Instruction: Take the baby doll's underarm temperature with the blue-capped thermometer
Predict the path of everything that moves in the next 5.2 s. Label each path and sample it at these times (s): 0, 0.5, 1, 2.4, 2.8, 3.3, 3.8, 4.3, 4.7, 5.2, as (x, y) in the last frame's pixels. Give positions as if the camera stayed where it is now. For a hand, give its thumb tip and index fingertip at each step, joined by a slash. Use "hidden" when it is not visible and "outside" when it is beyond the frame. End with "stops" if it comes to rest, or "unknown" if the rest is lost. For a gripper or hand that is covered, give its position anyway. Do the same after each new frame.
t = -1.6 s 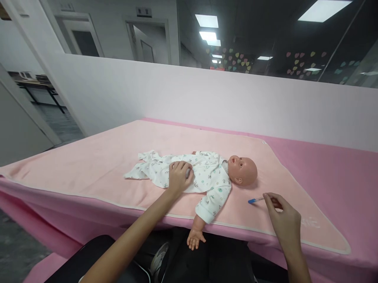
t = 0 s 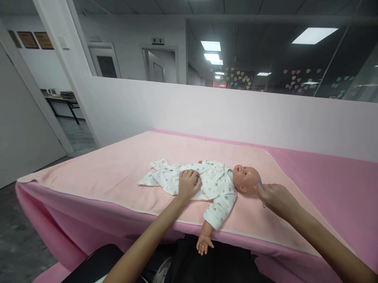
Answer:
blue-capped thermometer: (262, 192) (302, 178) (253, 198) hidden (306, 224) (250, 217) (252, 211) stops
left hand: (198, 179)/(199, 180) (199, 178)/(200, 179) (199, 178)/(200, 179) (199, 178)/(200, 179) (199, 178)/(200, 179) (199, 178)/(200, 179) (199, 178)/(200, 179) (199, 177)/(200, 176) (226, 172)/(228, 168) (225, 175)/(224, 175)
right hand: (267, 179)/(274, 192) (276, 175)/(269, 189) (267, 186)/(267, 199) unknown

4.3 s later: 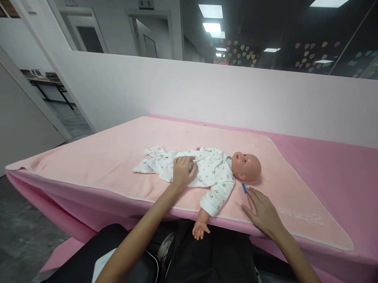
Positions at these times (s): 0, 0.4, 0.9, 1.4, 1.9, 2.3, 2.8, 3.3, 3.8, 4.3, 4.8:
left hand: (195, 164)/(196, 162) (224, 159)/(227, 155) (222, 161)/(222, 161) (221, 160)/(222, 160) (220, 158)/(223, 160) stops
right hand: (244, 204)/(245, 188) (224, 161)/(221, 153) (225, 164)/(220, 157) (225, 163)/(221, 157) (226, 163)/(224, 155) (224, 163)/(221, 156) stops

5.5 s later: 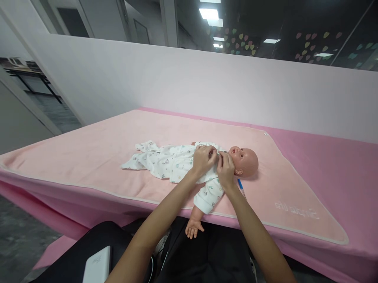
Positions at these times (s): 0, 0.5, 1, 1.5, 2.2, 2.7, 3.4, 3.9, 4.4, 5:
left hand: (214, 151)/(216, 154) (203, 157)/(205, 158) (201, 156)/(204, 158) (203, 157)/(206, 155) (203, 156)/(207, 151) (203, 157)/(207, 151) (193, 158)/(197, 155) (185, 161)/(189, 161) stops
right hand: (221, 157)/(217, 153) (222, 158)/(217, 156) (216, 160)/(211, 159) (207, 161)/(205, 159) stops

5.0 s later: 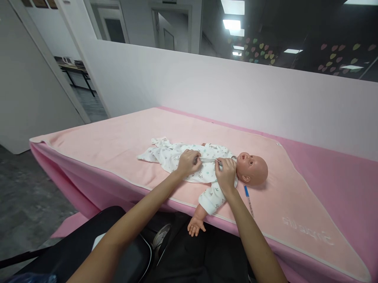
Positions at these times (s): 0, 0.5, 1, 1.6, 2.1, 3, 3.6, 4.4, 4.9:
blue-capped thermometer: (249, 201) (249, 201) (249, 201) (249, 201) (249, 201) (249, 206) (242, 159) (230, 144) hidden
left hand: (198, 160)/(200, 160) (202, 163)/(202, 160) (199, 162)/(201, 161) (198, 160)/(201, 160) (207, 149)/(211, 148) (214, 148)/(213, 151) (219, 133)/(223, 134) (220, 139)/(225, 141) (211, 145)/(225, 141)
right hand: (218, 161)/(216, 162) (218, 161)/(216, 162) (217, 161)/(216, 162) (218, 161)/(216, 162) (230, 166)/(226, 164) (252, 214)/(253, 219) (250, 168)/(246, 170) (232, 148)/(233, 141) (224, 143)/(227, 141)

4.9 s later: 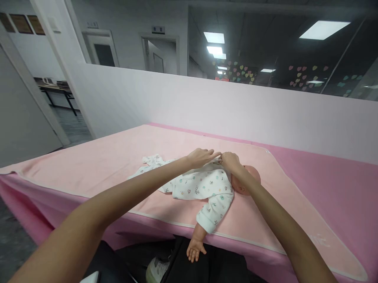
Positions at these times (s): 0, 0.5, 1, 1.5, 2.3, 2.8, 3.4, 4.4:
left hand: (205, 159)/(218, 155) (180, 173)/(185, 172) (215, 160)/(210, 160) (215, 160)/(206, 165) stops
right hand: (218, 156)/(220, 154) (234, 170)/(233, 176) (250, 163)/(243, 167) (260, 164)/(255, 165) (263, 165)/(260, 163) (254, 165)/(249, 167) (253, 165)/(246, 170) (260, 163)/(251, 165)

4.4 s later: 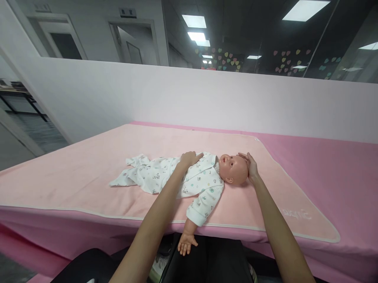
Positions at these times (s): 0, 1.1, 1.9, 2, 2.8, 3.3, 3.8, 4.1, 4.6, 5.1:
left hand: (203, 154)/(195, 159) (203, 154)/(196, 159) (203, 154)/(195, 159) (203, 154)/(195, 159) (201, 152)/(197, 151) (211, 169)/(206, 165) (202, 157)/(202, 158) (200, 152)/(200, 159) (200, 150)/(202, 155) (209, 169)/(210, 167)
right hand: (247, 152)/(239, 154) (243, 154)/(237, 157) (242, 154)/(235, 159) (241, 154)/(235, 160) (241, 154)/(234, 161) (241, 154)/(234, 159) (241, 153)/(238, 154) (216, 157)/(215, 162) (215, 156)/(213, 160) (245, 133)/(239, 133)

